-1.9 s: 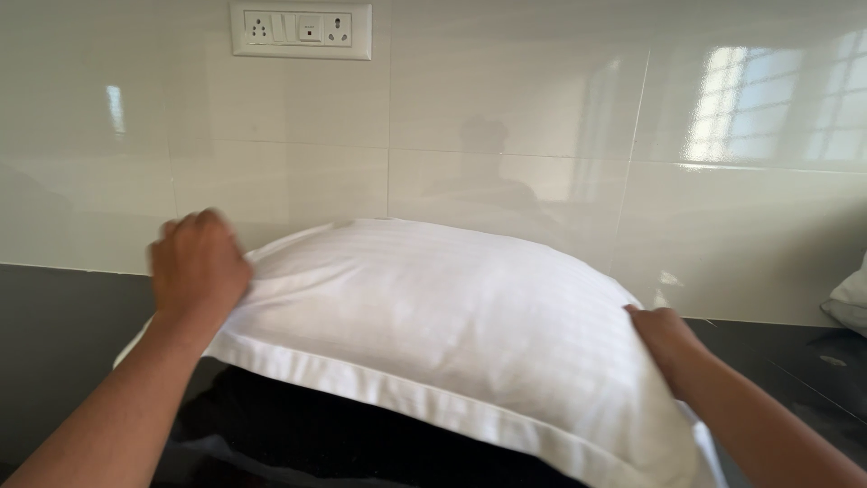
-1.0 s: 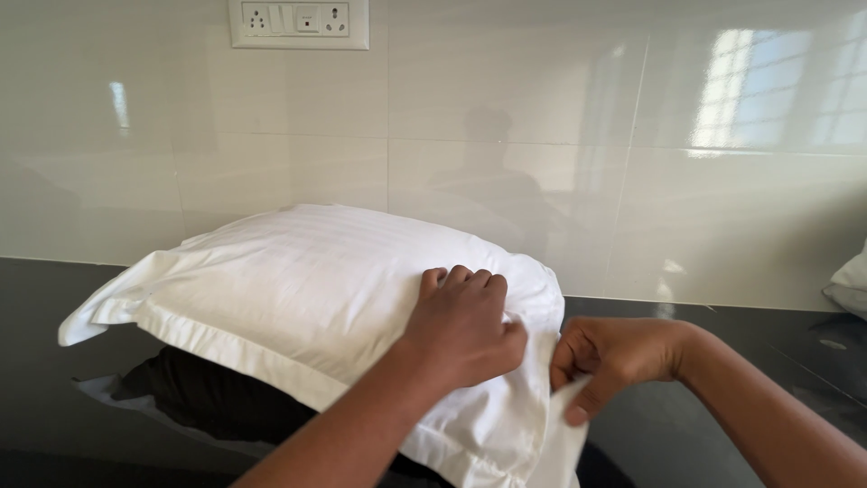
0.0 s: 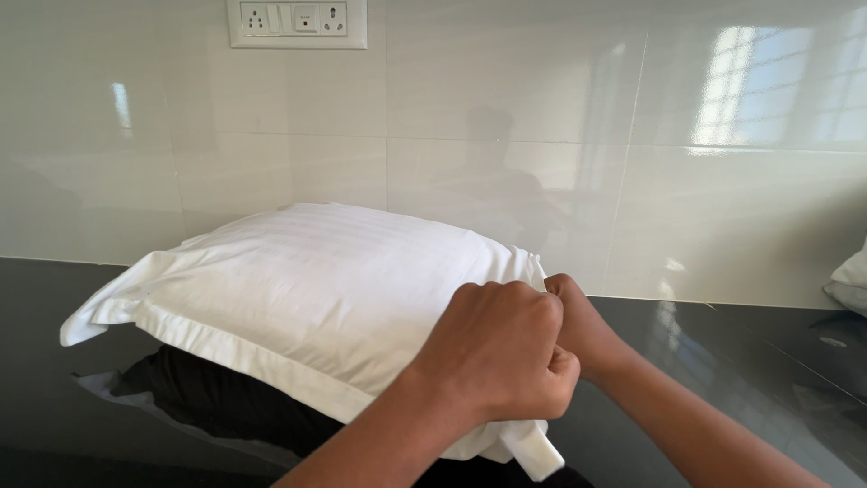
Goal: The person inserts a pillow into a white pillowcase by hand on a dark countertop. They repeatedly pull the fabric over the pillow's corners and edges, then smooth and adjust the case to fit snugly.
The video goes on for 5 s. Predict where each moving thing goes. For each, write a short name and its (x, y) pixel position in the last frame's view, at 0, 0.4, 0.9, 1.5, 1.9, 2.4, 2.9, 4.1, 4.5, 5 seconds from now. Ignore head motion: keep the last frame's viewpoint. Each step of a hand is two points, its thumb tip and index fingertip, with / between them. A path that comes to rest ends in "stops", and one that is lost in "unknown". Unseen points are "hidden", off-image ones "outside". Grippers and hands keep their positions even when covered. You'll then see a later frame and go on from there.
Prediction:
white pillow in pillowcase: (344, 304) (342, 301) (336, 307) (324, 316) (327, 318) stops
left hand: (540, 356)/(508, 363) (521, 381)/(493, 377) (473, 410)/(481, 396) (528, 359)/(469, 317) (503, 374)/(488, 333) (534, 351)/(503, 346) (521, 345)/(507, 314) (526, 343)/(518, 343) (533, 297)/(521, 318) (529, 300)/(520, 297)
right hand: (513, 326)/(534, 304) (511, 343)/(524, 344) (543, 369)/(537, 361) (538, 349)/(535, 360) (537, 362)/(533, 347) (562, 337)/(543, 317) (563, 339)/(536, 311) (548, 329)/(554, 320) (539, 322)/(544, 308) (530, 348)/(519, 323)

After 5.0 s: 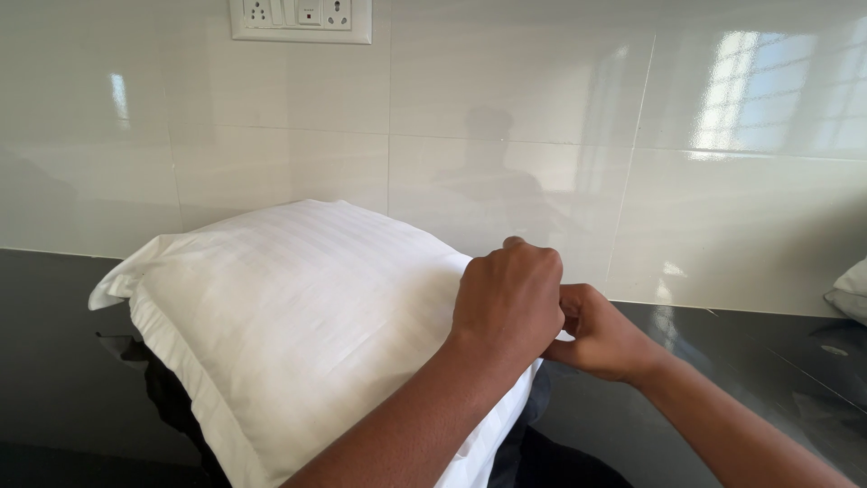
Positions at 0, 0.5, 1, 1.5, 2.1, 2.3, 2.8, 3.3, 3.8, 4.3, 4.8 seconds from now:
white pillow in pillowcase: (325, 323) (306, 322) stops
left hand: (534, 303)/(526, 300) (528, 308)/(524, 313) (513, 364)/(505, 336) (485, 331)/(501, 300) (512, 375)/(501, 352) (476, 350)/(477, 337) (474, 339)/(463, 327) (470, 312)/(461, 304) (489, 299)/(496, 274) (467, 393)/(467, 374) (469, 391)/(474, 398)
right hand: (534, 352)/(524, 327) (479, 358)/(481, 363) (529, 363)/(505, 323) (542, 356)/(531, 339) (531, 341)/(511, 319) (513, 334)/(515, 323) (506, 340)/(500, 331) (473, 363)/(470, 344) (455, 389)/(452, 383) (479, 388)/(462, 358) (499, 341)/(489, 311)

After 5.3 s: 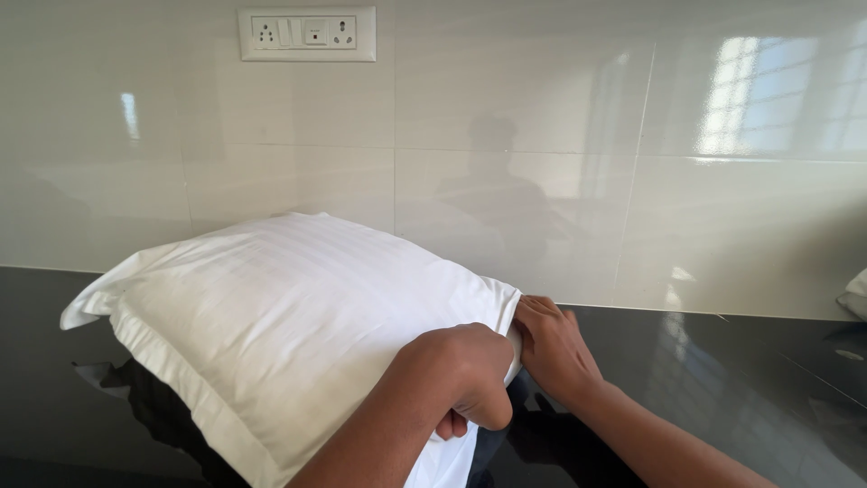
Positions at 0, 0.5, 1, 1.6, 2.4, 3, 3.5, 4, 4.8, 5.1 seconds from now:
white pillow in pillowcase: (310, 328) (309, 330) (316, 327) (324, 324) (323, 309) (314, 300) (320, 305) (313, 304) (307, 292) (307, 291)
left hand: (463, 407)/(460, 421) (481, 413)/(473, 419) (498, 376)/(476, 356) (485, 392)/(479, 387) (480, 397)/(471, 316) (488, 408)/(474, 334) (459, 396)/(413, 407) (457, 402)/(420, 375) (464, 329)/(444, 322) (448, 362)/(437, 349)
right hand: (521, 327)/(505, 317) (511, 305)/(509, 280) (530, 328)/(517, 307) (543, 319)/(540, 306) (475, 299)/(482, 279) (462, 276)/(457, 260) (456, 304)/(470, 275) (418, 319)/(422, 269) (444, 354)/(464, 272) (428, 336)/(483, 274)

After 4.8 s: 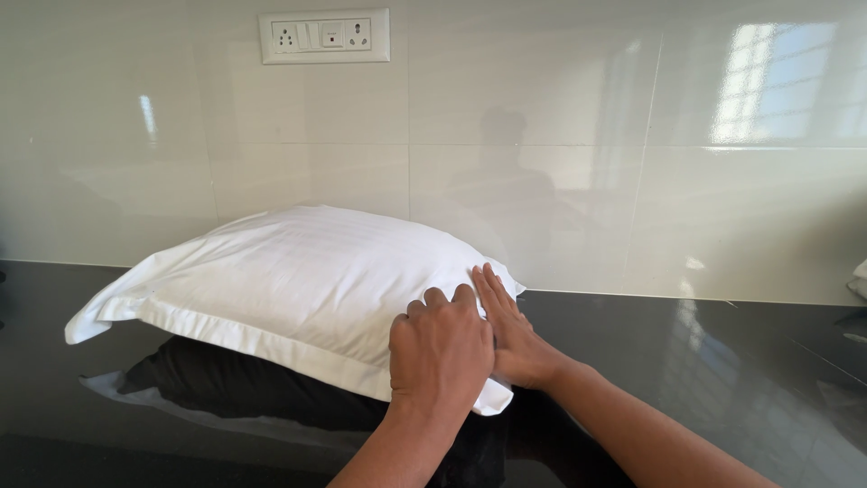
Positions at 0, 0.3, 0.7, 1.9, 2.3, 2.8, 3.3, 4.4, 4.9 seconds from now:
white pillow in pillowcase: (322, 290) (322, 289) (324, 290) (314, 296) (313, 296) (306, 300) (313, 305) (303, 322) (310, 324)
left hand: (475, 325)/(455, 318) (460, 358)/(449, 344) (444, 356)/(420, 342) (444, 413)/(439, 404) (470, 415)/(439, 411) (488, 290)/(490, 278) (488, 371)/(481, 317) (462, 423)/(470, 347) (495, 369)/(454, 373)
right hand: (456, 350)/(475, 269) (440, 333)/(494, 271) (450, 363)/(485, 271) (434, 353)/(477, 278) (490, 341)/(480, 289) (499, 333)/(487, 321) (492, 287)/(501, 256) (518, 315)/(519, 290) (535, 342)/(519, 333)

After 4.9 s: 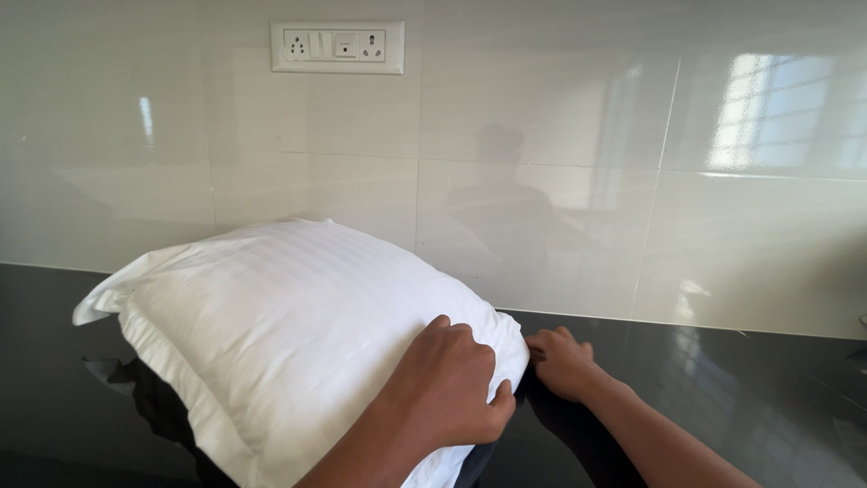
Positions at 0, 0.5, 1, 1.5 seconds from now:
left hand: (503, 392)/(460, 395) (482, 393)/(460, 404) (472, 357)/(457, 366) (462, 339)/(449, 296)
right hand: (539, 362)/(523, 352) (568, 317)/(562, 305) (472, 326)/(485, 303) (477, 296)/(489, 271)

